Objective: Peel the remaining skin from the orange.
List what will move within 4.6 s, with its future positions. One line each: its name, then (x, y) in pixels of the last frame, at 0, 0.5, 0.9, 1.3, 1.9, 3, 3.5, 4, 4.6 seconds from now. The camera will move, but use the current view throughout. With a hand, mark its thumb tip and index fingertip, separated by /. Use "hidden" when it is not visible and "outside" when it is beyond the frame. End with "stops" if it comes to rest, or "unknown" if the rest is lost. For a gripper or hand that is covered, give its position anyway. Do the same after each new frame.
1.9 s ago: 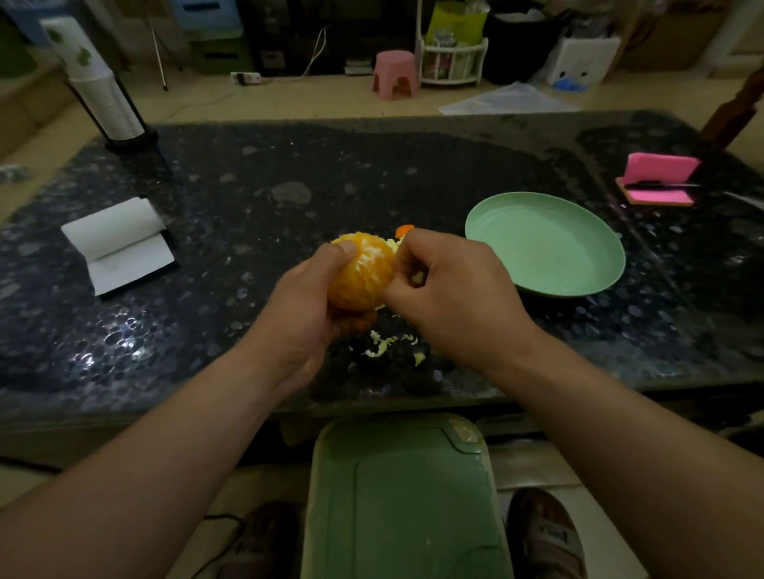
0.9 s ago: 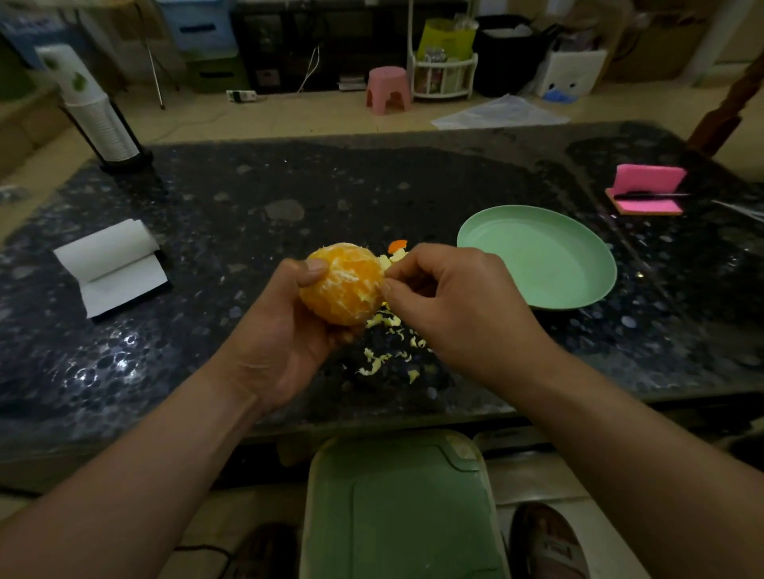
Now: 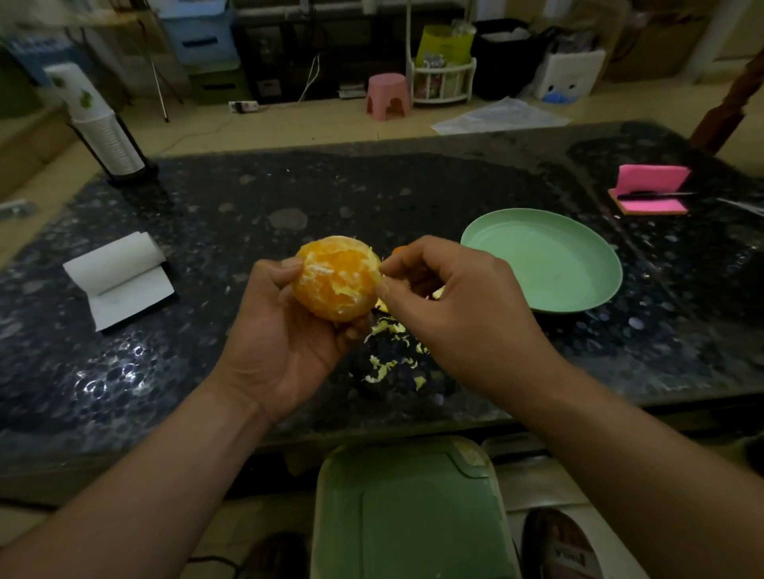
peeled orange: (337, 278) (348, 279) (350, 285) (343, 285) (355, 286) (346, 296) (353, 294) (354, 297) (319, 281)
left hand: (306, 260)/(350, 258) (336, 264)/(357, 256) (334, 269)/(360, 262) (321, 261)/(355, 260) (342, 269)/(364, 264) (330, 275)/(355, 269) (344, 277)/(358, 275) (354, 282)/(355, 279) (300, 262)/(321, 257)
right hand: (383, 283)/(386, 275) (392, 281)/(398, 287) (394, 282)/(400, 289) (398, 283)/(392, 279) (394, 289)/(404, 294) (411, 300)/(406, 298) (389, 292)/(388, 283) (396, 295)/(406, 301) (416, 290)/(411, 294)

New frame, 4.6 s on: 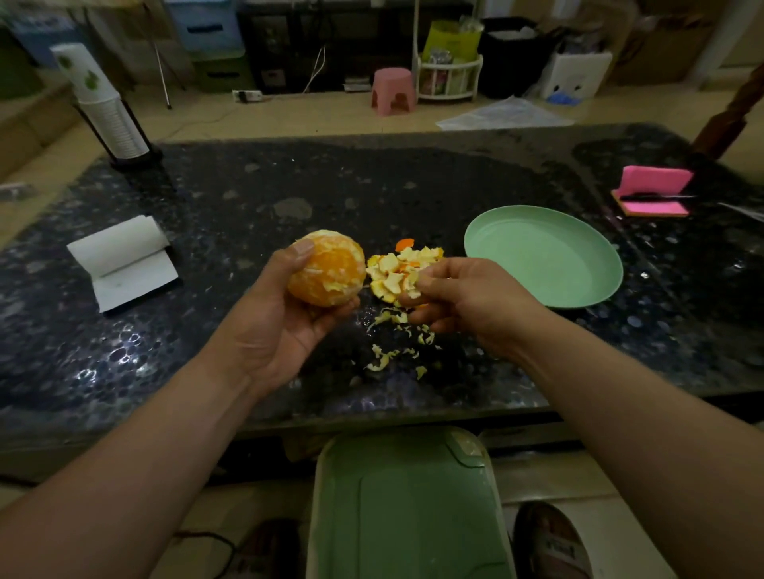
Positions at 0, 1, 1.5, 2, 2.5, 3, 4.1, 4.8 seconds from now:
peeled orange: (326, 269) (337, 280) (353, 284) (360, 280) (361, 281) (366, 273) (363, 274) (379, 269)
left hand: (309, 248)/(328, 245) (332, 257)/(341, 256) (346, 277)/(360, 266) (376, 285)/(360, 255) (362, 281)/(363, 259) (390, 290)/(358, 234) (392, 293)/(351, 240) (379, 286)/(375, 251)
right hand: (421, 282)/(416, 285) (405, 319)/(398, 285) (395, 285)/(396, 282) (404, 284)/(401, 292) (418, 277)/(412, 271) (405, 270)/(409, 263) (404, 269)/(412, 250) (404, 288)/(406, 241)

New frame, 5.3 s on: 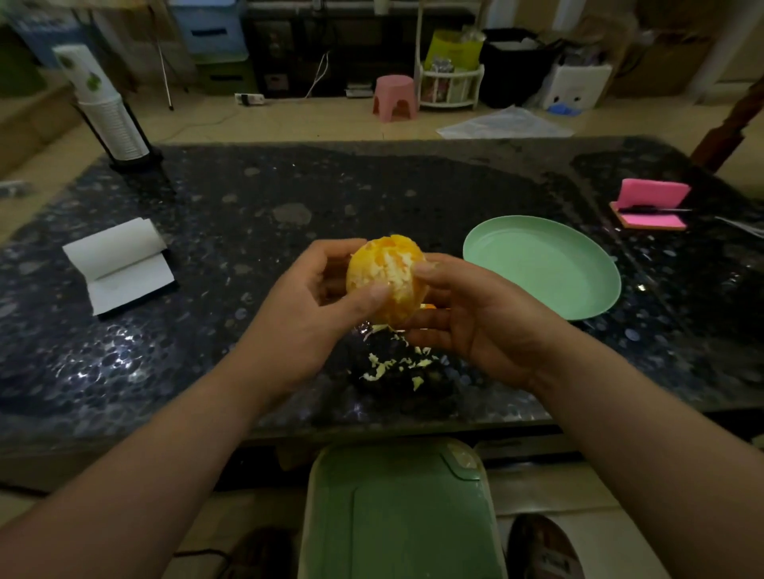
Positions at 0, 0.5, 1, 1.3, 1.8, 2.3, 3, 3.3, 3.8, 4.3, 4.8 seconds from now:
peeled orange: (387, 279) (366, 279) (357, 276) (359, 280) (357, 275) (359, 287) (360, 296) (356, 284) (355, 279) (364, 283) (353, 281)
left hand: (392, 289)/(371, 250) (395, 316)/(363, 251) (394, 313)/(345, 236) (388, 321)/(343, 241) (396, 312)/(346, 241) (390, 327)/(354, 251) (389, 340)/(361, 263) (388, 325)/(352, 253) (384, 320)/(341, 242) (383, 326)/(350, 246) (390, 317)/(339, 245)
right hand: (411, 272)/(392, 271) (404, 278)/(401, 278) (395, 287)/(401, 299) (404, 296)/(405, 313) (404, 283)/(404, 275) (405, 288)/(404, 286) (402, 302)/(412, 302) (406, 298)/(409, 299) (395, 298)/(398, 311) (406, 315)/(404, 327) (394, 297)/(397, 293)

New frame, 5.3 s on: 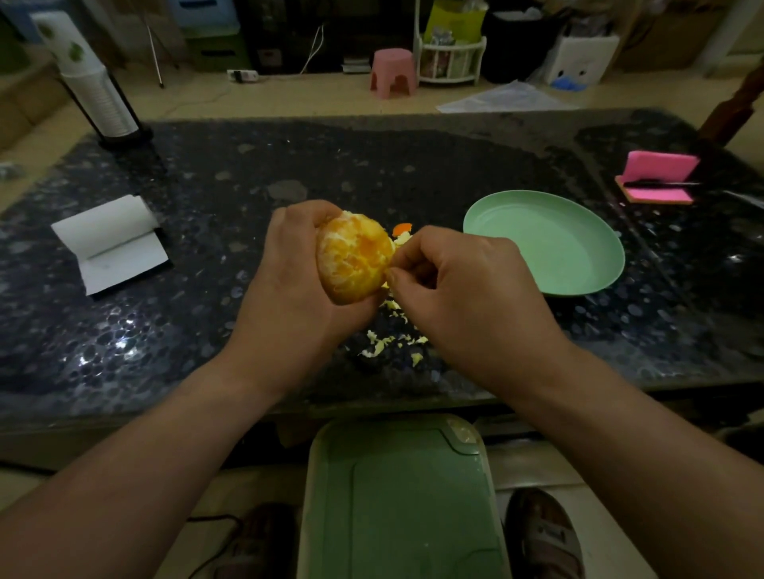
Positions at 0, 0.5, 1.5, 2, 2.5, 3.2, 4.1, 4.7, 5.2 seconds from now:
peeled orange: (355, 257) (357, 257) (344, 245) (338, 261) (351, 269) (354, 271) (336, 259) (340, 266) (338, 258)
left hand: (383, 298)/(338, 216) (387, 298)/(338, 217) (356, 227)/(356, 230) (343, 266)/(350, 241) (337, 228)/(377, 265) (336, 220)/(382, 291) (321, 224)/(353, 229) (328, 232)/(356, 232) (320, 224)/(353, 225)
right hand: (393, 269)/(396, 269) (396, 270)/(402, 275) (410, 248)/(415, 259) (393, 258)/(388, 241) (396, 258)/(391, 251) (370, 291)/(373, 239) (379, 263)/(382, 246) (383, 270)/(383, 254) (381, 267)/(388, 247)

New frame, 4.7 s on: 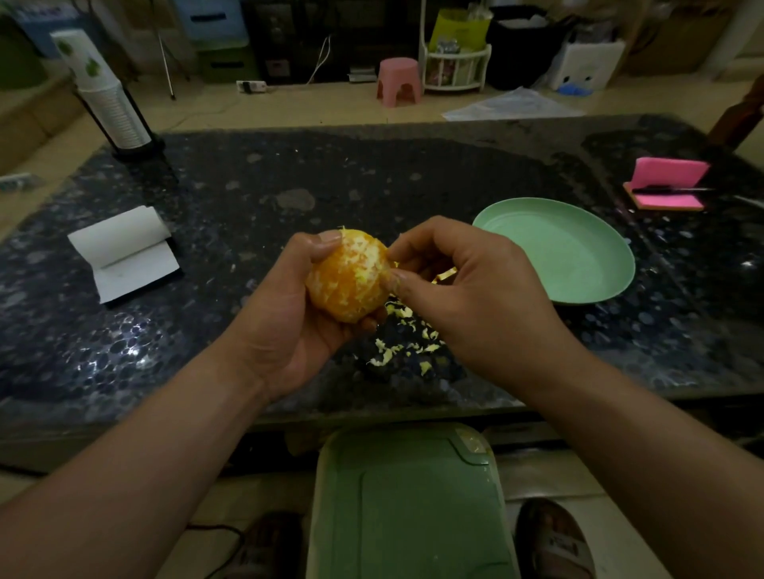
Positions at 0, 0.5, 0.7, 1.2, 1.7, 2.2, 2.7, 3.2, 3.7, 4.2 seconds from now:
peeled orange: (350, 276) (347, 268) (345, 267) (347, 269) (357, 283) (361, 281) (359, 279) (351, 272) (324, 258) (327, 265)
left hand: (338, 243)/(365, 242) (330, 235)/(362, 235) (328, 234)/(362, 235) (332, 234)/(363, 236) (353, 250)/(369, 251) (355, 246)/(379, 255) (349, 243)/(377, 250) (338, 238)/(366, 242) (303, 223)/(359, 243) (309, 229)/(353, 248)
right hand: (392, 280)/(392, 265) (390, 277)/(397, 257) (387, 278)/(388, 254) (396, 266)/(392, 256) (402, 279)/(405, 285) (406, 275)/(415, 283) (404, 275)/(410, 280) (398, 278)/(404, 284) (402, 259)/(399, 272) (393, 319)/(397, 299)

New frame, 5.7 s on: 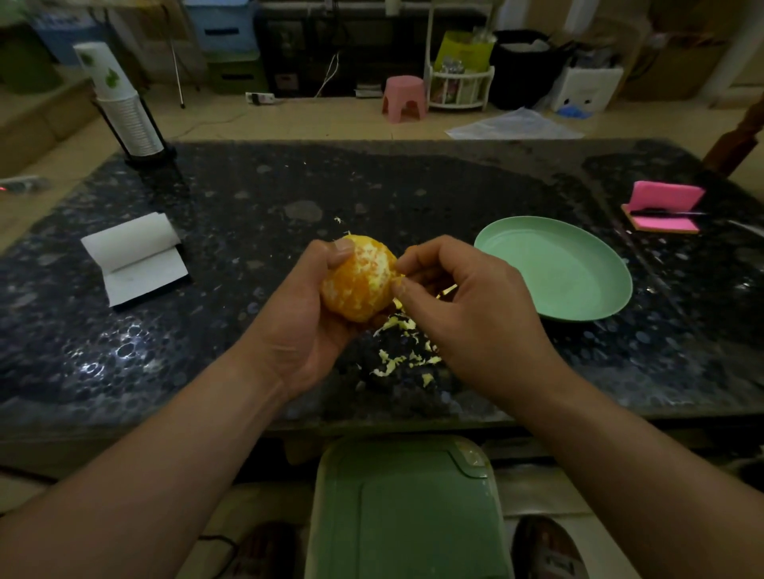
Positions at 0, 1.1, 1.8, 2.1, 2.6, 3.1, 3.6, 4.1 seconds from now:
peeled orange: (359, 278) (363, 286) (345, 272) (347, 276) (367, 283) (376, 286) stops
left hand: (350, 245)/(373, 249) (355, 256)/(379, 262) (329, 238)/(359, 247) (327, 253)/(361, 256) (353, 258)/(376, 257) (370, 267)/(370, 261) (357, 256)/(386, 257) (366, 270)/(378, 247)
right hand: (401, 286)/(399, 272) (397, 305)/(402, 306) (393, 310)/(395, 316) (419, 327)/(432, 339) (399, 291)/(405, 279) (414, 287)/(418, 292) (425, 276)/(422, 278) (420, 274)/(420, 260)

